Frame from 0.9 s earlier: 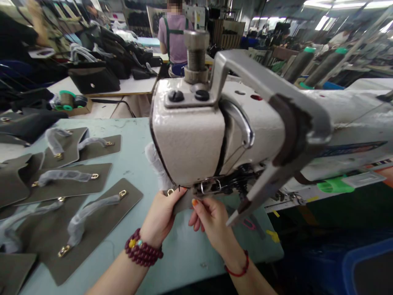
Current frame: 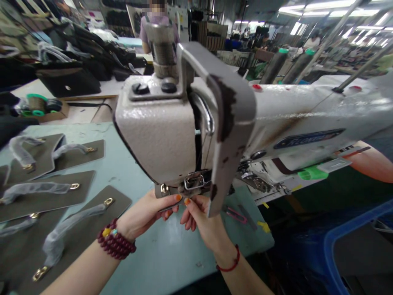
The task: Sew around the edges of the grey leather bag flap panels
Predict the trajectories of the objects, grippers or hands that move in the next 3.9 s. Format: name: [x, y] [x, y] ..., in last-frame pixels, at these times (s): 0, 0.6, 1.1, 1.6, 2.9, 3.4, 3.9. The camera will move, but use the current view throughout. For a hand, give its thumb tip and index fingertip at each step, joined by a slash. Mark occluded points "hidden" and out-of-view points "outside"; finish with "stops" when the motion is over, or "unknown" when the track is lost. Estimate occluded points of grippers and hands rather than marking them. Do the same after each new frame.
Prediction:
grey leather flap panel with wrapped handle: [169, 193] [166, 191] [160, 186] [140, 177] [155, 213] stops
pink thread snips: [235, 216] [235, 216] [235, 216] [235, 216] [225, 216] [147, 225] hidden
left hand: [181, 197]/[178, 204] [182, 192]/[175, 200] stops
right hand: [186, 197]/[184, 213] [185, 193]/[179, 211] [181, 193]/[174, 208] [184, 193]/[182, 212] [225, 220]/[222, 212] [162, 228]/[164, 232] [225, 214]/[222, 204]

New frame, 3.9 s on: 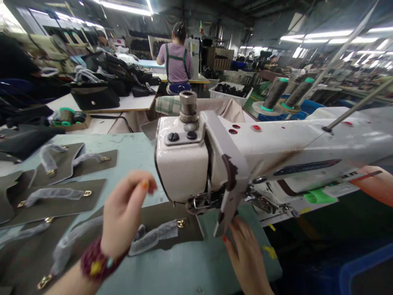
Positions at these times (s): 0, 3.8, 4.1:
grey leather flap panel with wrapped handle: [163, 227] [155, 218] [143, 222]
right hand: [228, 235]/[226, 223] [190, 205]/[191, 230] [192, 204]/[190, 228]

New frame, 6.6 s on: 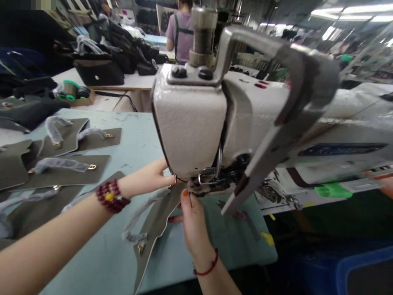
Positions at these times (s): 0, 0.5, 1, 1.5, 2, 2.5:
grey leather flap panel with wrapped handle: [154, 225] [153, 233] [185, 247] [185, 247] [186, 253] [187, 240]
right hand: [184, 192]/[174, 197] [183, 194]/[182, 211] [190, 196]/[194, 210] [193, 222]/[191, 237] [196, 238]/[195, 260] [195, 220]/[193, 238]

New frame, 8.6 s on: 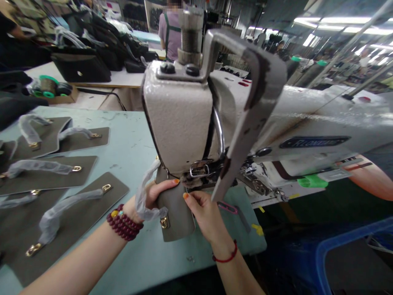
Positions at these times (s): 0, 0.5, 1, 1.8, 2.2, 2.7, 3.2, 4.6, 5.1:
grey leather flap panel with wrapped handle: [174, 201] [175, 199] [174, 200] [177, 198] [174, 194] [170, 197] [168, 202] hidden [155, 180]
left hand: [175, 180]/[177, 170] [179, 191]/[174, 183] [188, 200]/[179, 186] unknown
right hand: [185, 193]/[185, 208] [197, 195]/[192, 200] [199, 190]/[196, 198] [193, 190]/[189, 200] [189, 192]/[186, 202] [184, 197]/[184, 210] [186, 204]/[183, 219] [187, 189]/[180, 197] [190, 196]/[183, 204]

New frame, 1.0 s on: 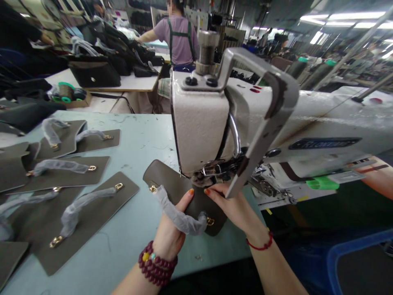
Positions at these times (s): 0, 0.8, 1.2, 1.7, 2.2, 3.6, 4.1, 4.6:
grey leather flap panel with wrapped handle: [183, 199] [185, 197] [184, 193] [179, 196] [178, 200] hidden [165, 179] [164, 197]
right hand: [207, 189]/[204, 197] [201, 190]/[197, 199] [198, 192]/[194, 201] [193, 196]/[192, 208] [195, 203]/[192, 217] [195, 189]/[188, 196] [198, 196]/[191, 203] [206, 197]/[201, 204]

